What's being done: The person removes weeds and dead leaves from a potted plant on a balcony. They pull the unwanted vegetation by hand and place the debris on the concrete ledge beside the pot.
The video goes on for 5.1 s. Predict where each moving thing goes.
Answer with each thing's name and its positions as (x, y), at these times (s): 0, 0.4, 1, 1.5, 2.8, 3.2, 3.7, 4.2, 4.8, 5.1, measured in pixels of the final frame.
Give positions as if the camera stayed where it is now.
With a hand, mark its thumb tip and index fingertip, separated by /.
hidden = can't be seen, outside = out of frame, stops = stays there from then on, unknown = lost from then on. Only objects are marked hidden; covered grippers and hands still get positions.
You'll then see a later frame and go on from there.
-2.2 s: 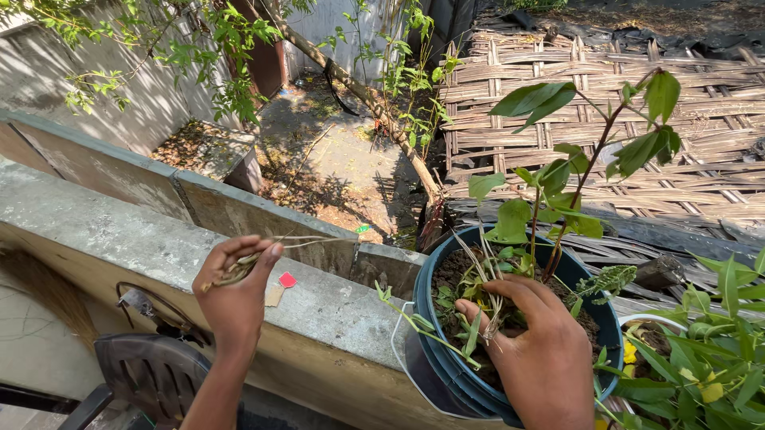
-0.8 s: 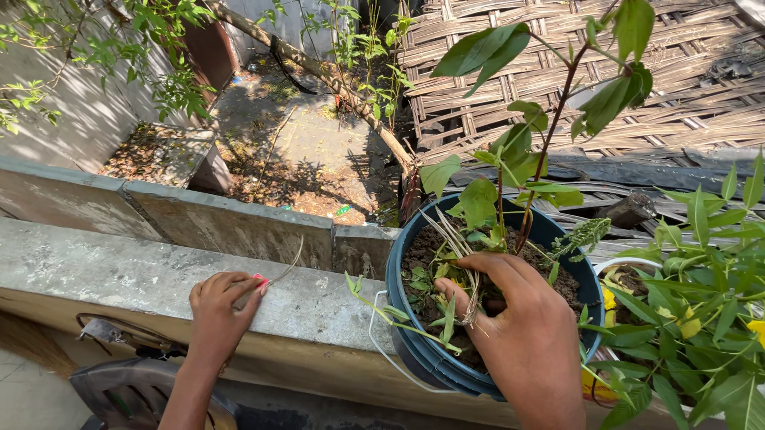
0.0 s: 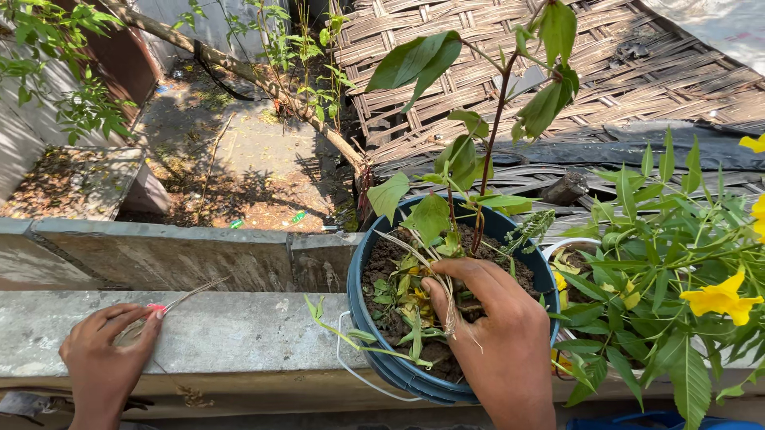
pale dry grass strands: (430, 270) (430, 266) (432, 272) (308, 264) (180, 354) stops
left hand: (157, 319)/(146, 318) (277, 325)/(268, 312) (417, 293)/(408, 280) (226, 284)/(228, 271) (296, 288)/(305, 260) (426, 278)/(440, 260) (448, 281)/(459, 248) (462, 277)/(454, 256) (448, 281)/(438, 259) (439, 279)/(437, 260)
right hand: (430, 285)/(441, 268) (433, 289)/(444, 269) (428, 304)/(439, 278) (437, 290)/(448, 277) (534, 267)/(531, 235) (484, 289)/(483, 260) (496, 278)/(492, 259) (481, 279)/(478, 247) (494, 275)/(485, 256) (489, 275)/(482, 258)

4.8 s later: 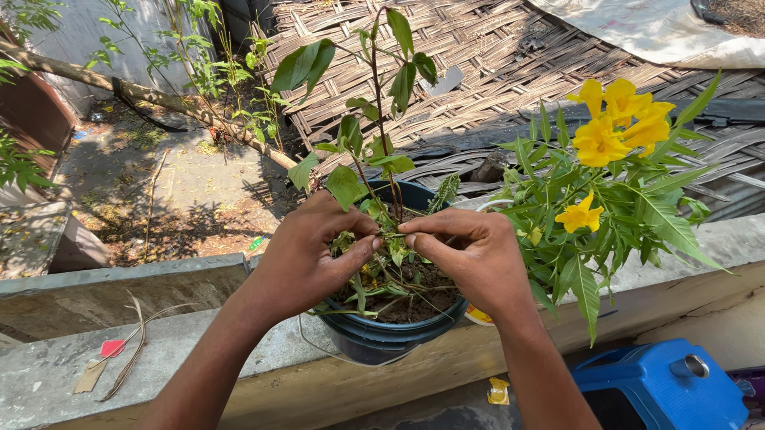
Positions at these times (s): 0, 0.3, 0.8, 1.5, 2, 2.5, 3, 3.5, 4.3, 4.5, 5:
small withered leaf scrap: (382, 238) (379, 239) (382, 241) (322, 254) (234, 278) (173, 308) (157, 335) (161, 340) (147, 342) stops
curled dark green leaf: (399, 236) (396, 237) (401, 233) (460, 222) (237, 357) (191, 342) (167, 349) (171, 358) (164, 356) stops
long green weed stem: (342, 312) (342, 312) (342, 312) (342, 312) (342, 312) (342, 312) (342, 312) (342, 312) (342, 312) (342, 312) (401, 304)
left hand: (377, 250)/(368, 235) (370, 250)/(368, 236) (373, 252)/(376, 236) (319, 270)/(328, 257) (216, 282)/(216, 266) (157, 311)/(158, 302) (152, 335)/(146, 332) (161, 346)/(151, 329) (223, 317)/(233, 288) (290, 328)/(293, 303) (374, 340)/(364, 313)
right hand: (417, 240)/(407, 225) (413, 241)/(406, 228) (415, 232)/(408, 220) (487, 220)/(479, 203) (270, 350)/(259, 342) (215, 351)/(211, 337) (178, 350)/(178, 343) (165, 374)/(171, 354) (363, 322)/(353, 301) (441, 306)/(431, 279) (450, 307)/(446, 281)

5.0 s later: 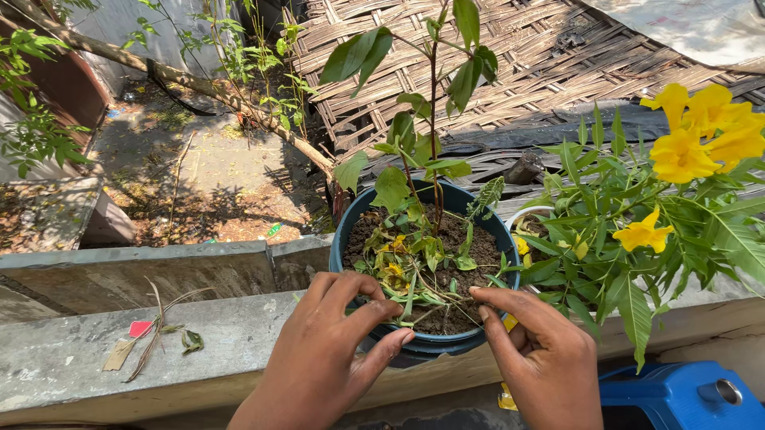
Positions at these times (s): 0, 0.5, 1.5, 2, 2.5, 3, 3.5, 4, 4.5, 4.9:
long green weed stem: (436, 308) (450, 299) (479, 282) (439, 270) (449, 265) (427, 251) (418, 248) (421, 227) (438, 216) (432, 215)
left hand: (404, 342)/(393, 314) (406, 327)/(399, 310) (453, 304)/(462, 279) (404, 279)/(404, 255) (410, 273)/(409, 248) (375, 259)/(373, 238) (361, 256)/(360, 235) (366, 240)/(366, 228) (375, 219)/(370, 207) (375, 232)/(367, 220)
right hand: (482, 314)/(480, 286) (504, 305)/(501, 276) (471, 307)/(482, 267) (476, 290)/(480, 272) (488, 293)/(500, 271) (488, 269)/(503, 257) (484, 258)/(502, 253) (490, 253)/(500, 243) (507, 233)/(521, 218) (488, 226)/(507, 201)

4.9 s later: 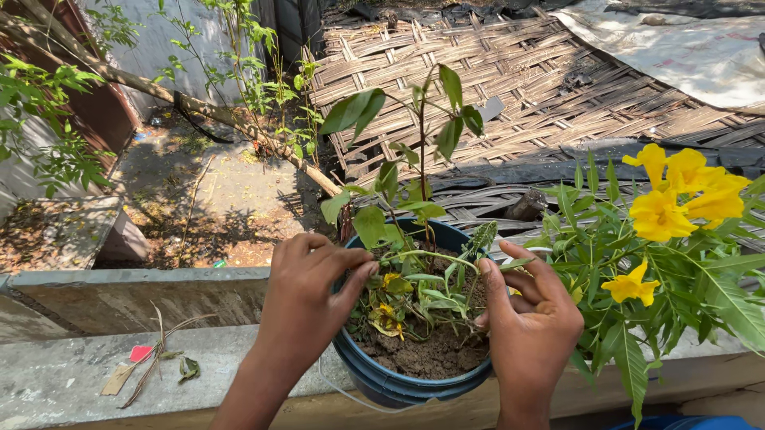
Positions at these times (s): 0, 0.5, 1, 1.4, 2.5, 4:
long green weed stem: (430, 253) (421, 250) (377, 254) stops
crumpled green leaf clump: hidden hidden (388, 298) (385, 300) (337, 302) (180, 364)
left hand: (373, 269)/(366, 257) (384, 325)/(398, 311) (368, 304)/(373, 290) (371, 307)/(367, 296) (328, 294)/(325, 292) (168, 362)/(164, 347)
right hand: (484, 267)/(503, 243) (482, 271)/(486, 250) (421, 319)/(412, 299) (409, 328)/(401, 295) (435, 293)/(437, 283) (423, 313)/(424, 296)

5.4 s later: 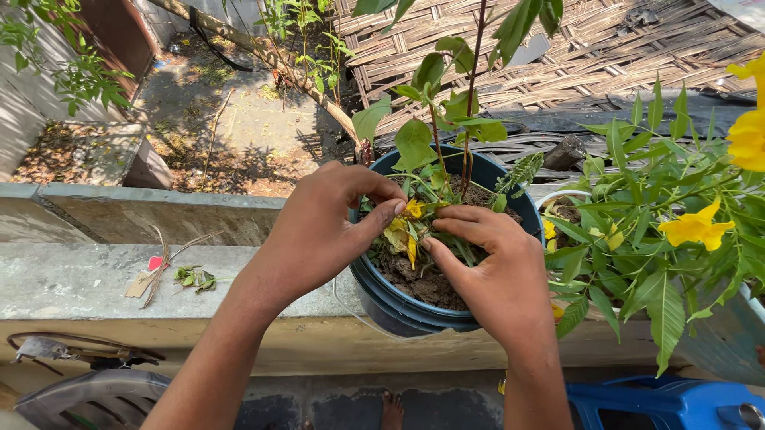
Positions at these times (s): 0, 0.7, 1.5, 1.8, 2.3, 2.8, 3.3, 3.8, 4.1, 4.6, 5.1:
small wilted yellow petal: (410, 209) (372, 191) (195, 242) (193, 259) stops
dried brown flower sprig: hidden (405, 219) (405, 219) (402, 212) (401, 224) (410, 229) (303, 236) (220, 239) (226, 254) (222, 257) (218, 261)
left hand: (399, 210)/(393, 202) (355, 193)/(358, 183) (190, 238)/(188, 234) (184, 269)/(181, 262) (168, 266)/(166, 251) (391, 267)/(369, 232) (337, 238)/(336, 225) (227, 256)/(217, 244) (228, 266)/(213, 248) (275, 238)/(276, 215) (387, 247)/(392, 224)
right hand: (432, 245)/(439, 223) (445, 229)/(450, 220) (445, 235)/(451, 222) (447, 235)/(451, 223) (451, 230)/(456, 222) (459, 231)/(462, 224) (438, 241)/(438, 219) (454, 240)/(453, 215) (463, 233)/(459, 207) (464, 228)/(461, 209) (462, 234)/(453, 208)

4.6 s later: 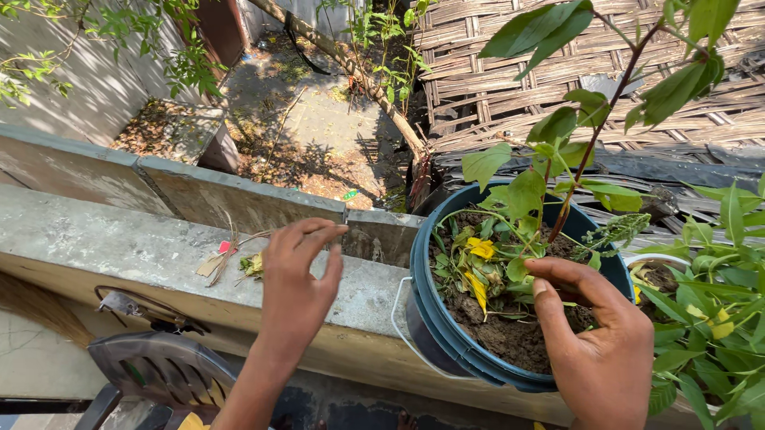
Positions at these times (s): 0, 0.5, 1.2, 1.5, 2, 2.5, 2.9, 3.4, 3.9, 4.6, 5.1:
tiny green sprig: hidden (451, 274) (415, 270) (334, 257) (299, 268) (299, 266) (299, 266) (299, 266) (299, 266) hidden hidden
wilted yellow-green leaf: hidden hidden hidden hidden hidden (519, 284) (569, 316) (505, 293) (247, 274) stops
yellow leaf with stalk: hidden hidden hidden hidden hidden hidden hidden hidden (532, 284) (428, 321) (325, 264)
left hand: (337, 254)/(342, 232) (454, 290)/(462, 266) (372, 259)/(371, 238) (298, 240)/(292, 219) (272, 269)/(264, 262) (264, 284)/(248, 265) (321, 280)/(324, 270) (462, 278)/(462, 261) (239, 249)/(231, 249) (300, 293)/(300, 288) (330, 277)/(331, 268)
right hand: (542, 285)/(540, 262) (540, 292)/(533, 261) (506, 303)/(501, 278) (486, 308)/(492, 274) (482, 322)/(466, 285) (511, 311)/(515, 289) (578, 323)/(597, 309) (520, 301)/(544, 271) (557, 292)/(574, 266) (469, 344)/(482, 335) (419, 324)/(436, 310)

